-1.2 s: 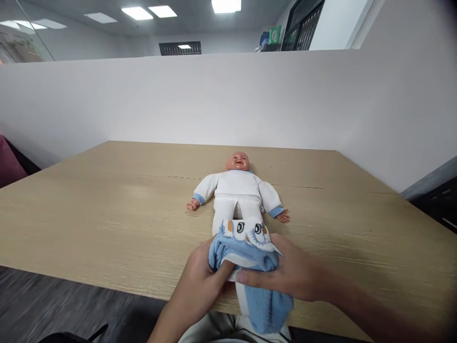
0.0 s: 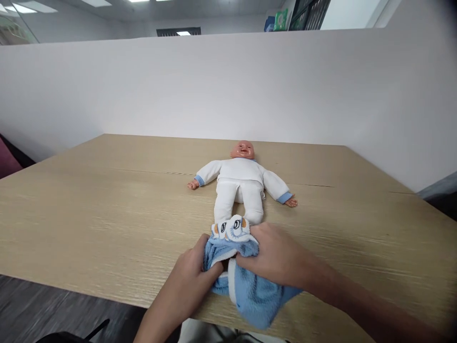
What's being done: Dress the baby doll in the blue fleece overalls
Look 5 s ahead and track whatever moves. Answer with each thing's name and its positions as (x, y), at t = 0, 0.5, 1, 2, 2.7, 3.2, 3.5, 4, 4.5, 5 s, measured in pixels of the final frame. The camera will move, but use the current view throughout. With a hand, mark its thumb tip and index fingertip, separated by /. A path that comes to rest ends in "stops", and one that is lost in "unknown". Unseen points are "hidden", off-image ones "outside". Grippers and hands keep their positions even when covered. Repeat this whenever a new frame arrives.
blue fleece overalls: (246, 269) (242, 263) (242, 231) (252, 239) (257, 238) (262, 232) (258, 227) (256, 225) (256, 247) (257, 262)
left hand: (221, 260)/(222, 248) (220, 251)/(220, 236) (216, 217)/(219, 212) (261, 223)/(257, 215) (265, 221)/(266, 228) (260, 225)/(258, 231) (255, 237)/(262, 233) (261, 223)/(273, 219) (257, 239)/(259, 220) (257, 256)/(266, 224)
right hand: (238, 256)/(244, 258) (235, 254)/(228, 239) (236, 226)/(234, 217) (268, 223)/(254, 209) (289, 248)/(267, 243) unknown

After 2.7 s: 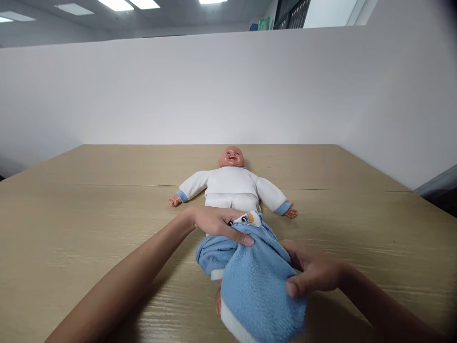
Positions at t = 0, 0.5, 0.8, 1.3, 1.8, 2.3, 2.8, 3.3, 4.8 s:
blue fleece overalls: (250, 269) (256, 261) (251, 253) (248, 250) (250, 277) (253, 296) (261, 293) (255, 285) (247, 246)
left hand: (258, 247)/(261, 254) (252, 254)/(251, 257) (246, 272)/(257, 261) (254, 252)/(269, 239) (250, 269)/(253, 240) (252, 291)/(261, 245) (254, 295)/(257, 247) (245, 294)/(256, 246) (221, 230)/(225, 227)

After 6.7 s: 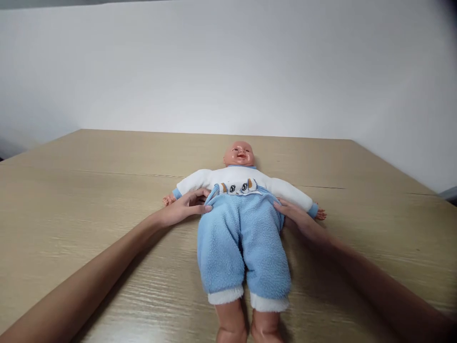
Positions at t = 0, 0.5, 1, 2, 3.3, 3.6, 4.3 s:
blue fleece overalls: (242, 233) (241, 234) (244, 240) (238, 238) (238, 236) (239, 236) (236, 241)
left hand: (215, 208)/(210, 205) (208, 223)/(209, 215) (211, 207)/(209, 203) (207, 191)/(213, 195) (209, 199)/(211, 200) (206, 201)/(204, 202) (200, 192)/(199, 197)

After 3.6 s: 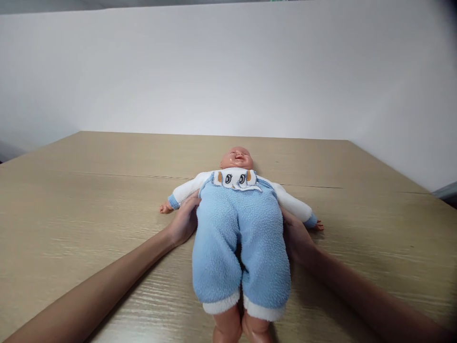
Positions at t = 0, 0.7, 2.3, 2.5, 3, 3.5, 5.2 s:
blue fleece overalls: (239, 233) (236, 239) (233, 231) (232, 231) (229, 231) (233, 234) (234, 228)
left hand: (207, 200)/(205, 201) (201, 191)/(199, 196) (193, 185)/(194, 184) (193, 186)/(194, 184) (191, 197)/(194, 192) (184, 180)/(185, 183) unknown

